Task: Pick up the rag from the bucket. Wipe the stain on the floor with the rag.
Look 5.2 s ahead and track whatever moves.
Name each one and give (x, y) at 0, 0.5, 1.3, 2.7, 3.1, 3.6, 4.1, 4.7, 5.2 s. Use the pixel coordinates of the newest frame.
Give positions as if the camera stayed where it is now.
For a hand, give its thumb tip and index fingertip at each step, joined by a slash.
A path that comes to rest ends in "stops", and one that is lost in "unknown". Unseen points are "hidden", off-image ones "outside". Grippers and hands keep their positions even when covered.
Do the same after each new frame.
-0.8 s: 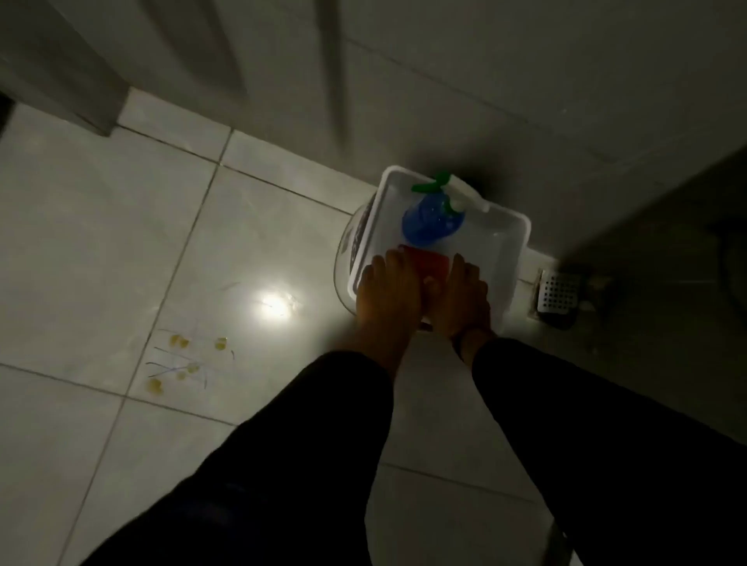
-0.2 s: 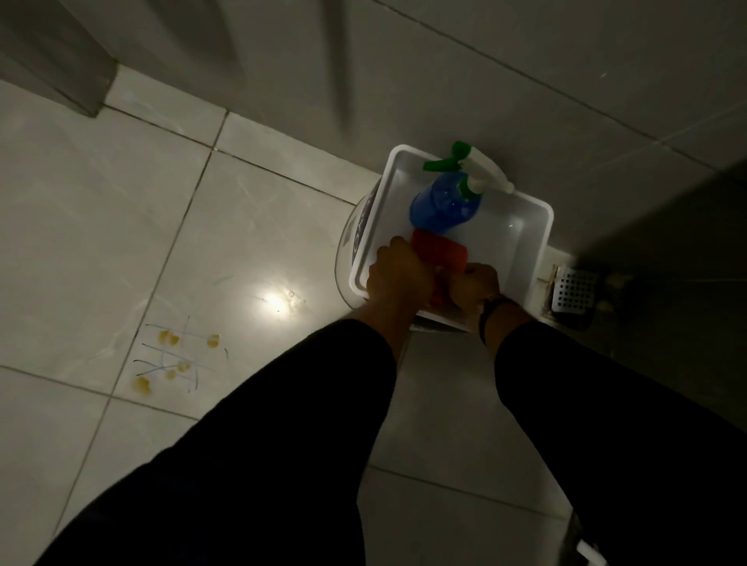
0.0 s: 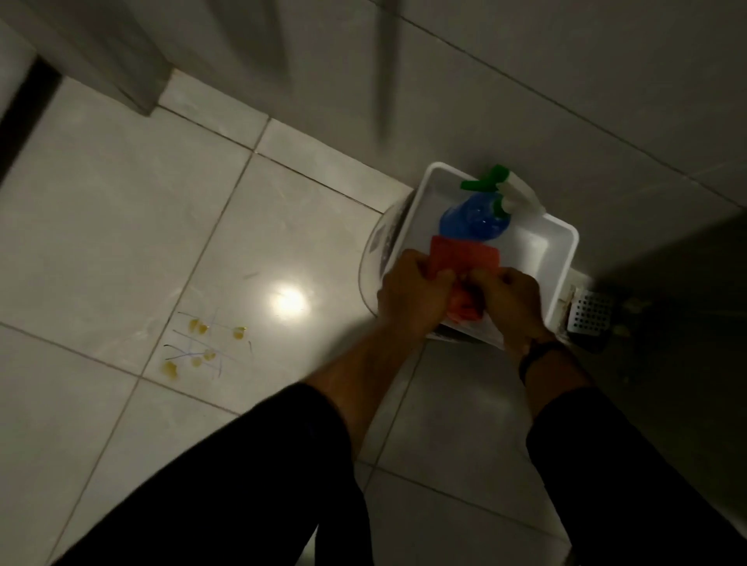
red rag: (462, 273) (242, 366) (184, 306) (154, 363) (169, 325) (201, 318) (138, 331) (145, 326) (180, 338)
left hand: (450, 270)/(432, 262) (189, 378)/(194, 355) (168, 409)/(132, 406) (171, 412)/(133, 405) stops
right hand: (465, 276)/(470, 276) (230, 367)/(227, 355) (192, 321)/(180, 287) (180, 385)/(162, 361) (187, 347)/(183, 314) (208, 333)/(209, 299) (157, 353)/(142, 325) (166, 347)/(157, 316) (191, 352)/(180, 321)

